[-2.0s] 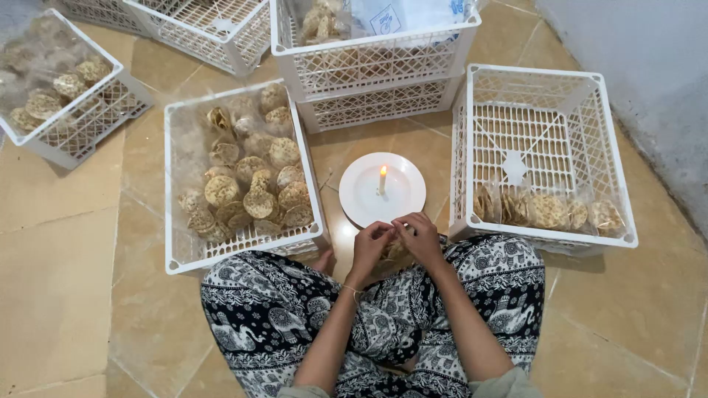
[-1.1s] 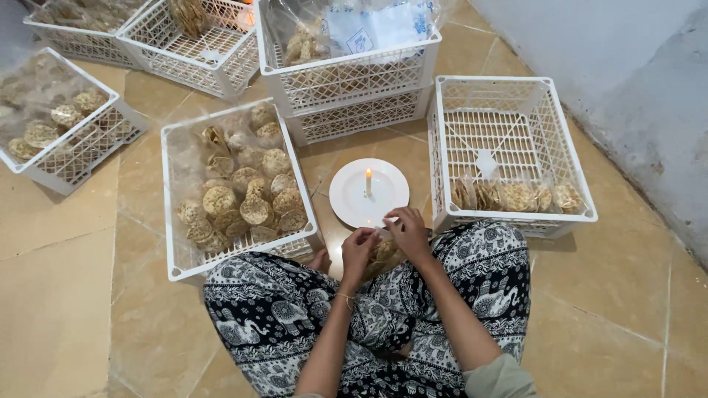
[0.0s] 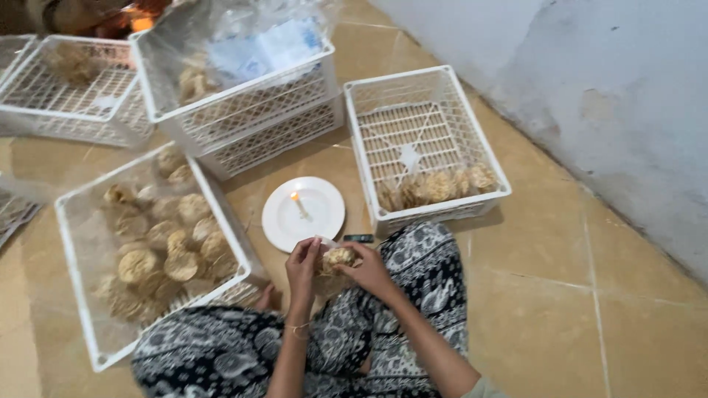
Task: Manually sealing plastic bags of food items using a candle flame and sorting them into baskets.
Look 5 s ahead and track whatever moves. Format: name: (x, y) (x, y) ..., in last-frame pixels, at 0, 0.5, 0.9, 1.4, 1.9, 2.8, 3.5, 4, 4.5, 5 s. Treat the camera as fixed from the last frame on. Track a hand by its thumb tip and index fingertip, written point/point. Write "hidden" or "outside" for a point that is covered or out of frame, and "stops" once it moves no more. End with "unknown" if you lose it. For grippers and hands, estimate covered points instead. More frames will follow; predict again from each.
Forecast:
clear plastic bag of round crackers: (337, 260) (417, 205) (480, 152) (463, 155) (466, 170) (446, 173) stops
left hand: (317, 239)/(318, 239) (352, 210)/(359, 210) (399, 240)/(403, 239) (404, 244)/(408, 242) (407, 239)/(413, 240) (335, 261)/(341, 254) (218, 264)/(214, 255) (213, 261)/(201, 254) (207, 276)/(195, 270) (204, 290)/(194, 281)
right hand: (335, 264)/(339, 244) (423, 214)/(434, 202) (477, 165)/(491, 161) (453, 166)/(462, 159) (464, 176)/(471, 170) (425, 172)/(426, 160) (275, 250)/(269, 239) (245, 241)/(253, 210) (221, 243)/(228, 207) (219, 236)/(215, 223)

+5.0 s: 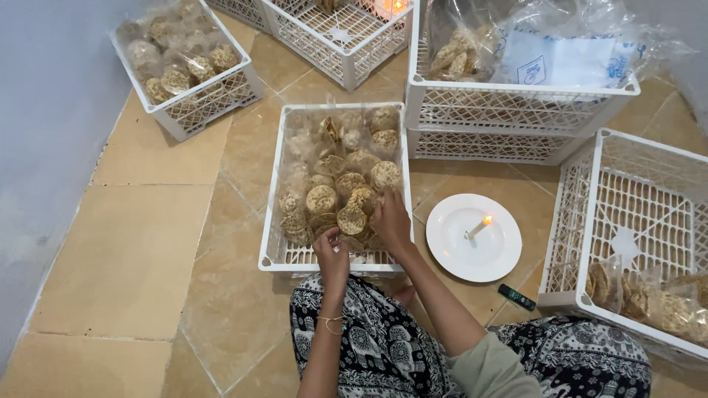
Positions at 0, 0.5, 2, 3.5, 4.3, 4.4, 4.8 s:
clear plastic bag of round crackers: (376, 227) (369, 234) (469, 294) stops
left hand: (346, 245)/(338, 230) (371, 244)/(353, 215) (472, 292)/(451, 273) (464, 283)/(463, 285) (451, 274)/(450, 281) stops
right hand: (380, 202)/(382, 188) (374, 224)/(372, 223) (468, 304)/(471, 270) (468, 288)/(465, 281) (484, 275)/(476, 273) (487, 276)/(481, 275) (467, 288)/(465, 277)

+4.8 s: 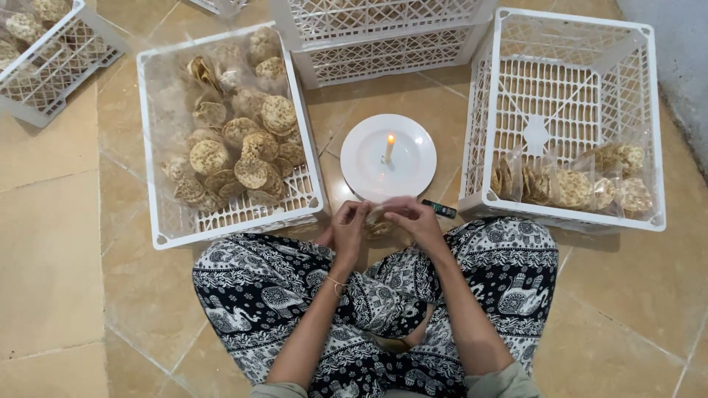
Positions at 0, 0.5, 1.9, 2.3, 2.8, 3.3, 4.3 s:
left hand: (369, 202)/(370, 211) (369, 200)/(372, 211) (363, 202)/(369, 205) (361, 199)/(368, 207) (360, 199)/(366, 206) (357, 200)/(365, 194) (366, 206)/(363, 194)
right hand: (385, 214)/(383, 203) (389, 208)/(385, 209) (415, 199)/(414, 184) (402, 206)/(407, 185) (415, 200)/(406, 199) (407, 205)/(402, 198) (376, 227)/(376, 215)

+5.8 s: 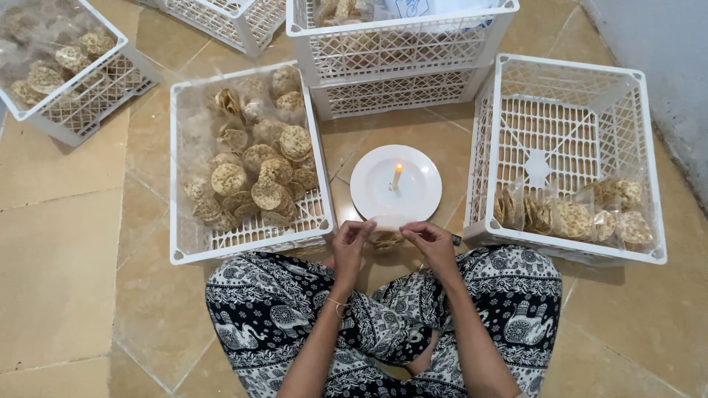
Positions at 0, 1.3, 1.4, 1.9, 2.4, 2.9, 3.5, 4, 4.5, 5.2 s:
clear plastic bag of round crackers: (386, 237) (384, 239) (385, 239) (381, 239) (379, 239) (376, 241) (374, 241) (370, 240) (367, 243) (363, 244)
left hand: (372, 227)/(368, 228) (375, 230)/(370, 229) (379, 233)/(371, 226) (366, 224)/(367, 223) (367, 226)/(365, 225) (370, 224)/(368, 226) (361, 222)/(361, 217) (358, 218)/(362, 213) (353, 221)/(357, 216) (348, 218)/(352, 213)
right hand: (402, 234)/(404, 230) (408, 229)/(405, 222) (412, 226)/(408, 220) (414, 222)/(407, 216) (411, 226)/(404, 229) (409, 226)/(406, 216) (399, 232)/(396, 220) (387, 240)/(400, 205) (379, 246)/(389, 207) (368, 251)/(370, 241)

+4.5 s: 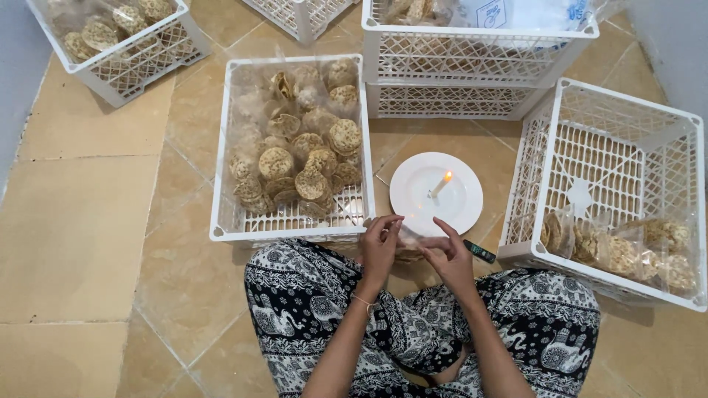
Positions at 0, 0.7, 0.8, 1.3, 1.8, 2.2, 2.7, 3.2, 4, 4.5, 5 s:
left hand: (399, 224)/(404, 220) (394, 220)/(398, 216) (395, 219)/(399, 214) (425, 241)/(418, 227) (423, 239)/(419, 237) (420, 237)/(417, 232) (418, 230)/(412, 229) (410, 224)/(411, 232) (407, 227)/(410, 219) (404, 236)/(409, 225) (406, 232)/(412, 230)
right hand: (419, 252)/(434, 215) (404, 256)/(408, 246) (406, 256)/(408, 246) (425, 245)/(427, 240) (435, 238)/(430, 237) (445, 236)/(437, 234) (450, 237)/(440, 233) (452, 239)/(446, 236) (439, 247)/(444, 232) stops

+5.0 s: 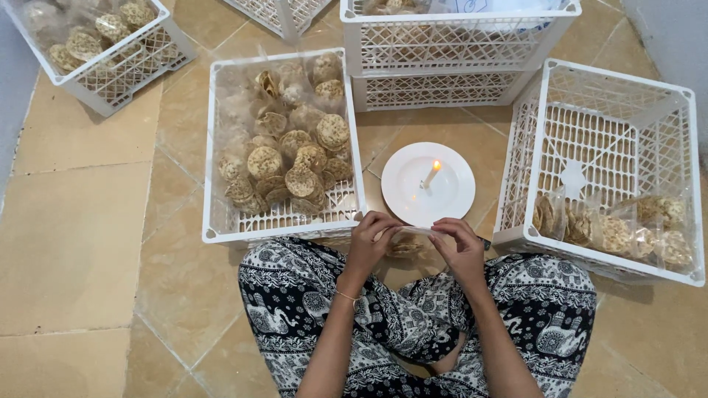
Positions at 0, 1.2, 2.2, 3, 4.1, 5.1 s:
clear plastic bag of round crackers: (407, 243) (415, 247) (422, 241) (419, 239) stops
left hand: (397, 225)/(402, 222) (412, 239)/(413, 232) (417, 232)/(415, 229) (420, 220)/(418, 221) (416, 226)/(415, 225) (405, 217)/(406, 213)

